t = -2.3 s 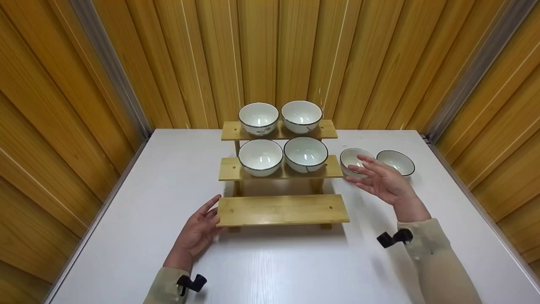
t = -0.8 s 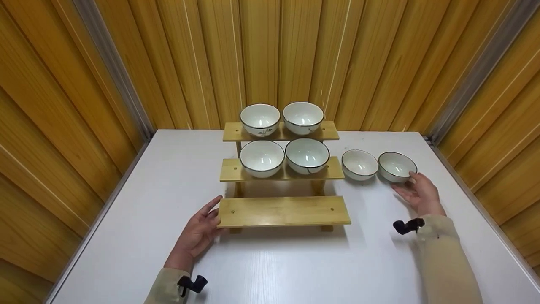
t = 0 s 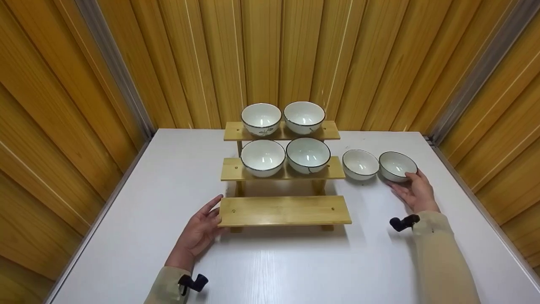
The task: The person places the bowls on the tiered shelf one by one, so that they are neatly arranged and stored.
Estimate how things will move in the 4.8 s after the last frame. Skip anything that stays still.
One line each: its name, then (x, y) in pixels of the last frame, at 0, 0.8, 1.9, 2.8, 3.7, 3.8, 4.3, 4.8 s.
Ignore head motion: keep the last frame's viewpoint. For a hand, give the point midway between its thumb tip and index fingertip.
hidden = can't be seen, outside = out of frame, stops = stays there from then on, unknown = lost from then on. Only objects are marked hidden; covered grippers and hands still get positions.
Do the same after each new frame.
pale green bowl with dark rim: (397, 166) (406, 170) (384, 182) (316, 201) (267, 203) stops
right hand: (416, 172) (423, 176) (405, 183) (334, 194) (287, 195) (285, 196) (284, 196) (302, 196)

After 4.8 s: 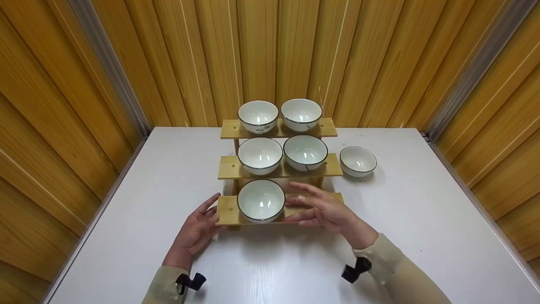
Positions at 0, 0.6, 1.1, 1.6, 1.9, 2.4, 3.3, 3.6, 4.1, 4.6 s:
white bowl with dark rim: (358, 161) (358, 161) (358, 161) (358, 161) (358, 161) (358, 161) (364, 163) (368, 165) (376, 167) (369, 177)
right hand: (300, 193) (344, 184) (373, 176) (382, 172) (380, 169) (376, 167) (382, 168) (387, 169) (395, 170) (390, 178)

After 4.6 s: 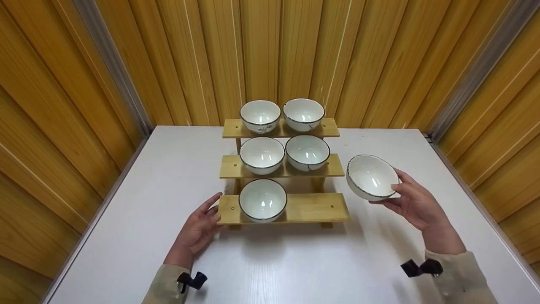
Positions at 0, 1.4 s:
white bowl with dark rim: (372, 177) (313, 199)
right hand: (392, 179) (333, 195)

